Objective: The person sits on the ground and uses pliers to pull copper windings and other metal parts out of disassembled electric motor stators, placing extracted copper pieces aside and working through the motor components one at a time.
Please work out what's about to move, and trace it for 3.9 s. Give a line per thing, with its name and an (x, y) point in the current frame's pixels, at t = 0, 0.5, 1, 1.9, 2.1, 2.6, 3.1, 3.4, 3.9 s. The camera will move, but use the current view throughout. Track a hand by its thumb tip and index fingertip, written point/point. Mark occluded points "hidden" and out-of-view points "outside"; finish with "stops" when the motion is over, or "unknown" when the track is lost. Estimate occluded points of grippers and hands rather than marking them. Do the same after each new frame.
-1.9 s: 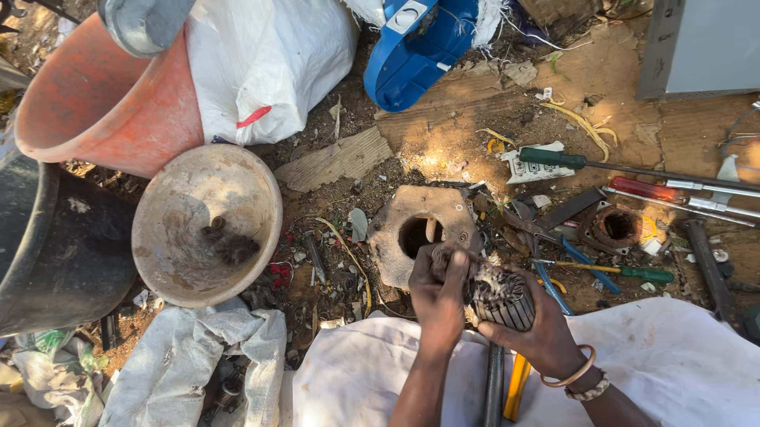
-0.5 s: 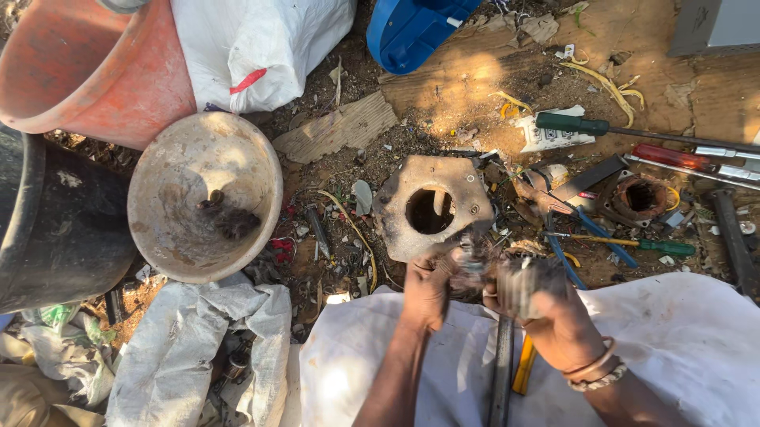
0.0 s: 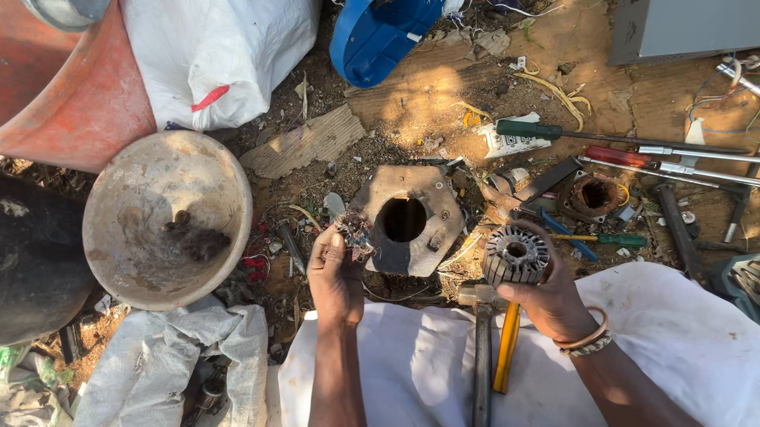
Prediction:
slotted steel motor core: (517, 255) (528, 232) outside stops
copper winding bundle with commutator: (353, 235) (338, 275) (323, 271) (390, 289) (406, 290) (392, 262) (382, 250) (286, 254) (298, 245)
left hand: (339, 240)/(342, 228) (321, 260)/(331, 262) (314, 260)/(313, 251) (400, 307)/(382, 263) (407, 298)/(403, 268) (388, 266)/(383, 244) (370, 254)/(366, 238) (275, 257)/(271, 250) (281, 243)/(278, 236)
right hand: (499, 286)/(508, 220) (426, 312)/(421, 273) (293, 371)/(296, 340) (417, 295)/(422, 275) (428, 291)/(435, 273) (385, 312)/(393, 288) (378, 303)/(384, 284) (367, 273)/(372, 256) (333, 212)/(346, 212)

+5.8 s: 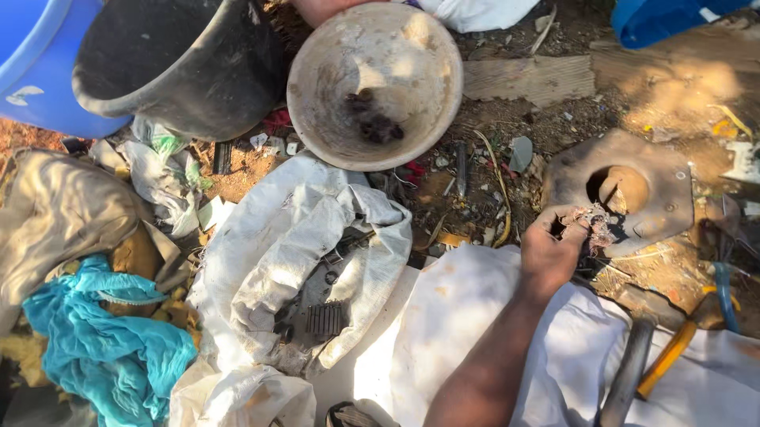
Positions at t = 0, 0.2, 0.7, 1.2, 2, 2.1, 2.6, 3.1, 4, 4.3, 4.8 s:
copper winding bundle with commutator: (590, 225) (555, 194) (502, 168) (511, 169) (517, 168) stops
left hand: (587, 211)/(584, 197) (550, 177)/(545, 168) (488, 163)/(488, 152) (495, 164)/(491, 155) (499, 164)/(498, 156) (500, 163)/(499, 155) stops
right hand: (687, 162)/(692, 147) (565, 120)/(569, 107) (655, 202)/(667, 192) (641, 226)/(648, 211) (650, 221)/(635, 196) (659, 224)/(633, 200) (674, 207)/(658, 196) (643, 226)/(652, 204) (647, 225)/(634, 212) (634, 224)/(637, 214) (641, 162)/(644, 156)

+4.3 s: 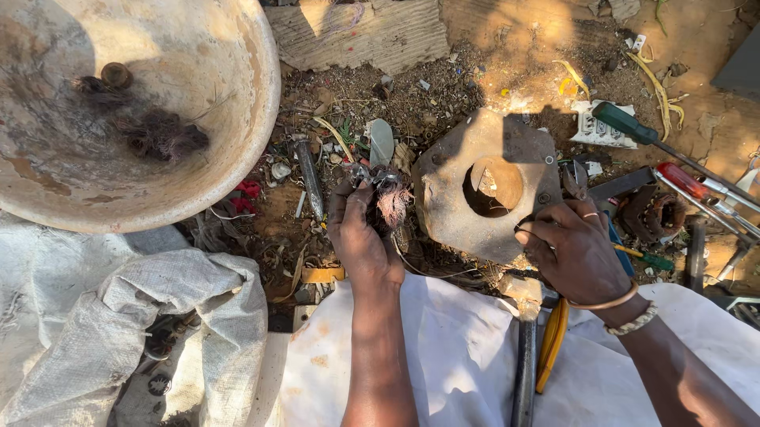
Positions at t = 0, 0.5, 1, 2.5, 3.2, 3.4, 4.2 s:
copper winding bundle with commutator: (388, 197) (384, 196) (403, 185) (693, 304) (660, 312) (656, 299) (687, 288)
left hand: (363, 190)/(361, 175) (363, 190)/(354, 171) (385, 179)/(379, 165) (730, 324)/(692, 274) (645, 272)/(636, 263) (685, 270)/(659, 246) (719, 309)/(710, 285)
right hand: (522, 245)/(522, 231) (531, 188)/(533, 180) (454, 176)/(463, 139) (718, 284)/(720, 269) (700, 304)/(710, 279) (674, 282)/(667, 253) (691, 287)/(674, 264)

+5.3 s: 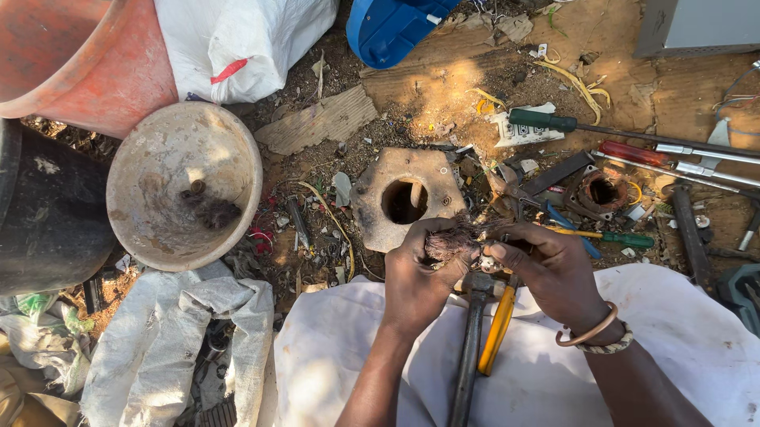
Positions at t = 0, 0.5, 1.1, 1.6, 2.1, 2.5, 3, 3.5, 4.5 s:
copper winding bundle with commutator: (461, 246) (474, 248) (491, 261) (483, 257) (492, 256) (489, 265) (491, 253) (446, 247) (334, 285)
left hand: (474, 253)/(453, 229) (478, 251)/(464, 209) (481, 250)/(467, 244) (487, 273)/(466, 230) (485, 257)/(478, 241) (474, 250)/(471, 242) (462, 234)/(460, 238) (420, 234)/(425, 237) (313, 268)/(327, 263)
right hand: (495, 251)/(489, 237) (501, 249)/(492, 240) (504, 253)/(502, 243) (512, 254)/(503, 230) (506, 250)/(503, 240) (507, 248)/(500, 240) (506, 250)/(501, 241) (522, 219)/(494, 220) outside

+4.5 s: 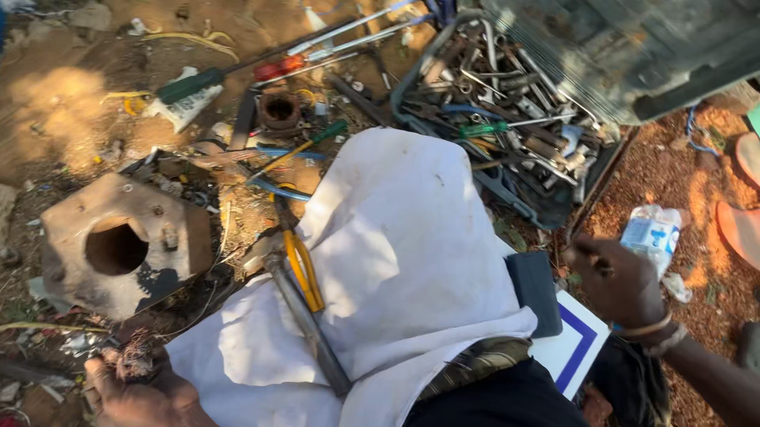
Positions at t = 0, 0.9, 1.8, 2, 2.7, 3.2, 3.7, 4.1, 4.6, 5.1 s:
copper winding bundle with commutator: (133, 353) (147, 346) hidden hidden (167, 327) (256, 243) (169, 200) (200, 200) (226, 191) (183, 188)
left hand: (81, 363)/(100, 343) (104, 369)/(113, 356) unknown
right hand: (561, 254)/(571, 234) (516, 329)/(523, 299) (526, 317)/(535, 287) (523, 318)/(541, 292) (556, 289)/(573, 277) (332, 246)/(325, 201) (215, 179)/(206, 170) (230, 172)/(218, 167) (237, 155)/(234, 147) (210, 192)/(186, 169)

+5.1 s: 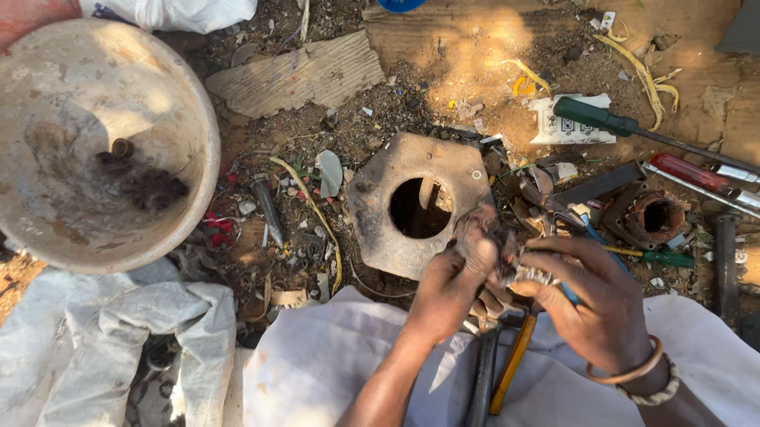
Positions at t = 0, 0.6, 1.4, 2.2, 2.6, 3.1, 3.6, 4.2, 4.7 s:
copper winding bundle with commutator: (496, 253) (586, 304) (610, 338) (572, 386) (552, 366) (550, 370) (544, 368) (510, 355) (502, 377)
yellow-handled pliers: (520, 345) (520, 345) (520, 345) (520, 345) (520, 345) (520, 345) (520, 345) (520, 382) (643, 313)
left hand: (491, 247)/(487, 252) (600, 353)/(578, 273) (622, 376)/(602, 315) (590, 392)/(585, 363) (576, 355)/(547, 349) (575, 374)/(556, 360) (554, 355)/(528, 343) (494, 333)/(494, 324) (490, 361)/(494, 353)
right hand: (521, 290)/(528, 254) (604, 305)/(591, 249) (618, 323)/(602, 281) (579, 375)/(563, 340) (557, 368)/(556, 343) (560, 357)/(546, 328) (562, 359)/(558, 329) (488, 393)/(519, 303) (652, 397)/(599, 328)

